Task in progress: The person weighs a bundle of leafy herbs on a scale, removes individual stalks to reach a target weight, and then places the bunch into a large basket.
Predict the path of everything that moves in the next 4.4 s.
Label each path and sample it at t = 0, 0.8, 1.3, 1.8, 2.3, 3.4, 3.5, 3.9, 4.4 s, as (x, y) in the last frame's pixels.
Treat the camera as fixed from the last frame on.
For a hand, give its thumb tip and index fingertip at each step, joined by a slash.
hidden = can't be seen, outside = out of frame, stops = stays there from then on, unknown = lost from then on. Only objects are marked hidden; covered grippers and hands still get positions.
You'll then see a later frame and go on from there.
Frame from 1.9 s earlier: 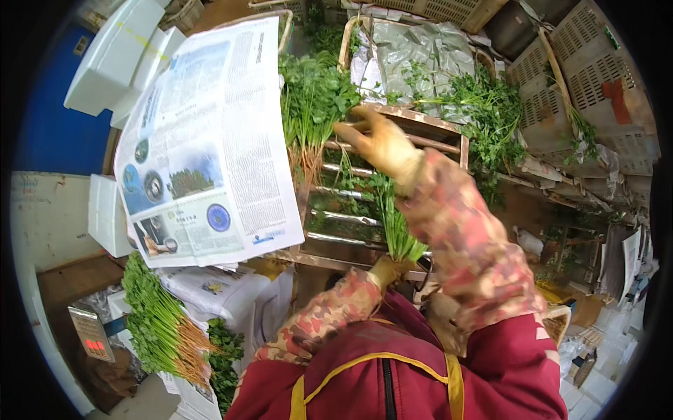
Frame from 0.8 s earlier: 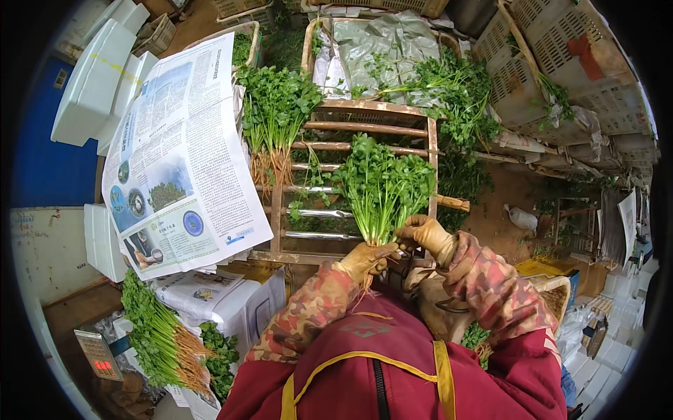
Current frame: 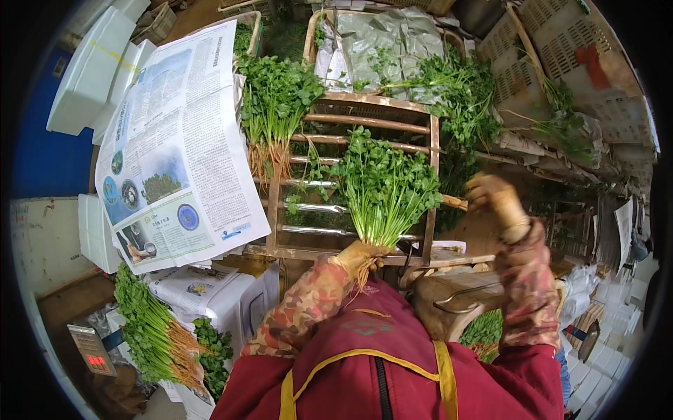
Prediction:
bunch of cilantro with roots: (383, 197) (383, 196) (384, 182) (381, 187) stops
cilantro stalk: hidden hidden hidden hidden hidden hidden hidden (416, 194) (529, 127)
left hand: (388, 248)/(390, 253) (386, 242)/(388, 249) (357, 231)/(346, 211) (371, 235)/(376, 236) (369, 232)/(372, 229) (389, 233)/(387, 234) (382, 229)/(386, 236) (382, 232)/(383, 233) (362, 229)/(369, 232)
right hand: (485, 178)/(476, 183) (401, 239)/(404, 239) (359, 229)/(352, 209) (371, 231)/(372, 234) (369, 219)/(380, 225) (394, 215)/(397, 221) (395, 214)/(397, 220) (383, 225)/(396, 216) (535, 173)/(523, 158)

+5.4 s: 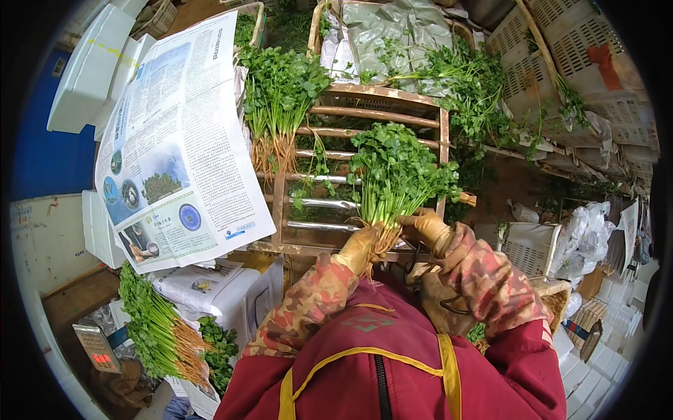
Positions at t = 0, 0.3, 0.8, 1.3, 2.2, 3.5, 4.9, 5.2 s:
bunch of cilantro with roots: (395, 181) (394, 182) (393, 180) (397, 181) (405, 189) (129, 330) (187, 360) hidden
left hand: (381, 223)/(393, 230) (390, 230)/(395, 235) (395, 236)/(393, 238) (392, 239)/(395, 237) (414, 243)/(420, 248) (155, 365)/(138, 335) (174, 366)/(179, 370) (165, 362)/(158, 355)
right hand: (399, 217)/(400, 218) (397, 225)/(397, 222) (398, 213)/(409, 208) (402, 220)/(411, 224) (417, 226)/(395, 225) (220, 382)/(197, 349) (232, 389)/(224, 374) (318, 419)/(311, 403)

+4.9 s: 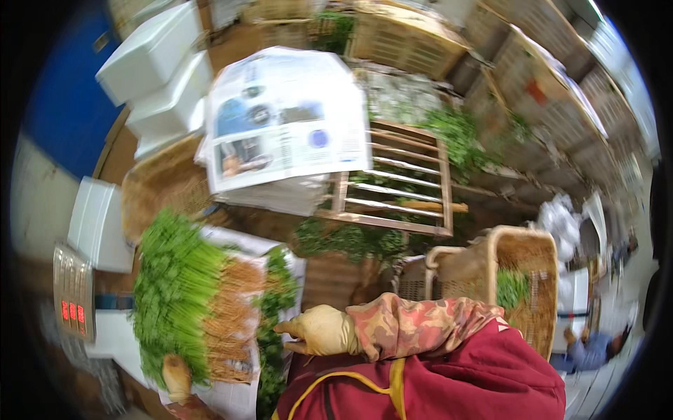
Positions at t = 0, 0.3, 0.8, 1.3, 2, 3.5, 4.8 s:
large bunch of cilantro with roots: hidden (508, 341) (508, 341) (513, 341) (512, 341) (511, 356) (534, 191)
left hand: (175, 356)/(179, 363) (184, 322)/(174, 314) (402, 265)/(407, 249) (496, 267)/(506, 259) (514, 295)/(517, 292) (496, 336)/(505, 334) (515, 199)/(512, 170)
right hand: (287, 347)/(276, 330) (419, 321)/(410, 301) (538, 340)/(540, 336) (498, 326)/(510, 323) (484, 321)/(494, 320) (521, 365)/(522, 361) (543, 199)/(528, 194)

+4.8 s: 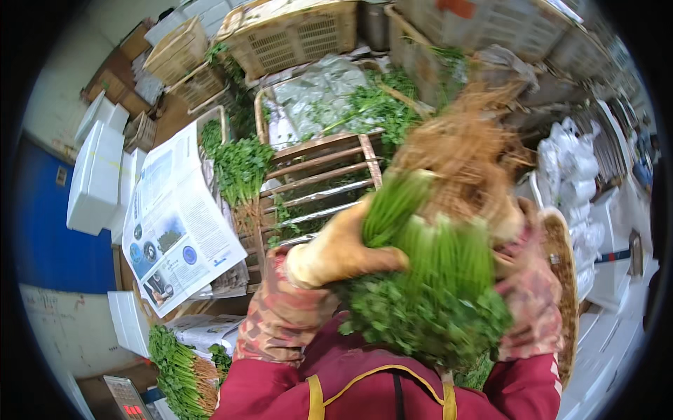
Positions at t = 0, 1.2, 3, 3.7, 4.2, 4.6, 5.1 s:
large bunch of cilantro with roots: (436, 247) (339, 234) (308, 198) (321, 203) stops
cilantro stalk: hidden hidden hidden hidden (362, 160) (419, 76) hidden
left hand: (409, 259)/(411, 190) (324, 226)/(326, 220) (309, 236)/(343, 237) (346, 243)/(356, 248) (343, 254)/(343, 254) (345, 255)/(345, 255) (346, 253)/(349, 251)
right hand: (506, 192)/(480, 189) (339, 210)/(358, 200) (329, 267)/(314, 239) (351, 233)/(369, 233) (391, 140)/(388, 152) (392, 145)/(392, 149) (357, 236)/(357, 229)

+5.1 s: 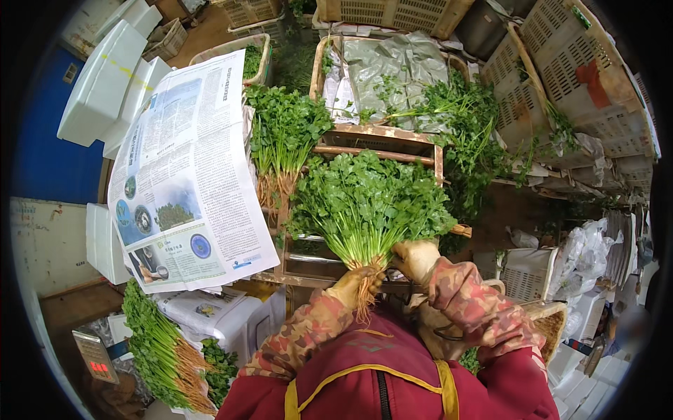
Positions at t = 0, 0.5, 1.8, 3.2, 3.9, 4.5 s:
large bunch of cilantro with roots: (368, 215) (362, 209) (373, 214) (379, 201) (375, 202) (373, 206)
left hand: (374, 271)/(377, 269) (374, 271)/(378, 271) (386, 268)/(392, 270) (378, 258)/(377, 248) (371, 258)/(344, 245) (376, 256)/(373, 264)
right hand: (394, 261)/(396, 251) (369, 238)/(368, 224) (375, 298)/(372, 298) (380, 283)/(382, 261) (378, 237)/(358, 244) (391, 276)/(390, 273)

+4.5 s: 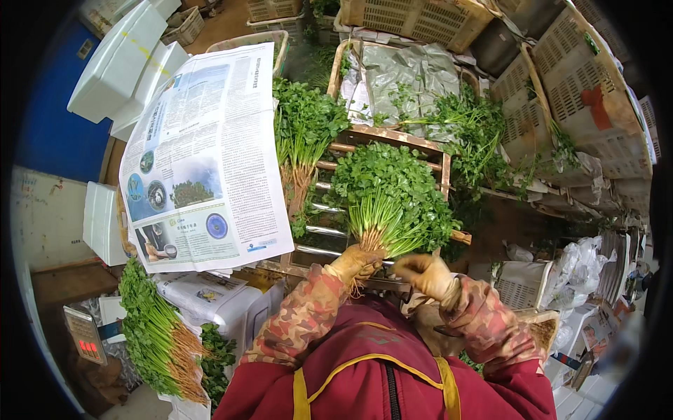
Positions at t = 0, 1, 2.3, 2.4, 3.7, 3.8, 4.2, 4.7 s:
cilantro stalk: hidden hidden (475, 185) (487, 170) hidden hidden hidden hidden
cilantro stalk: hidden hidden hidden hidden (425, 219) (468, 210) hidden hidden
right hand: (398, 272)/(396, 269) (423, 233)/(421, 234) (501, 170)/(501, 166) (507, 165)/(508, 163) (452, 217)/(451, 215) (499, 190)/(499, 189) (442, 230)/(451, 217) (506, 203)/(515, 190)

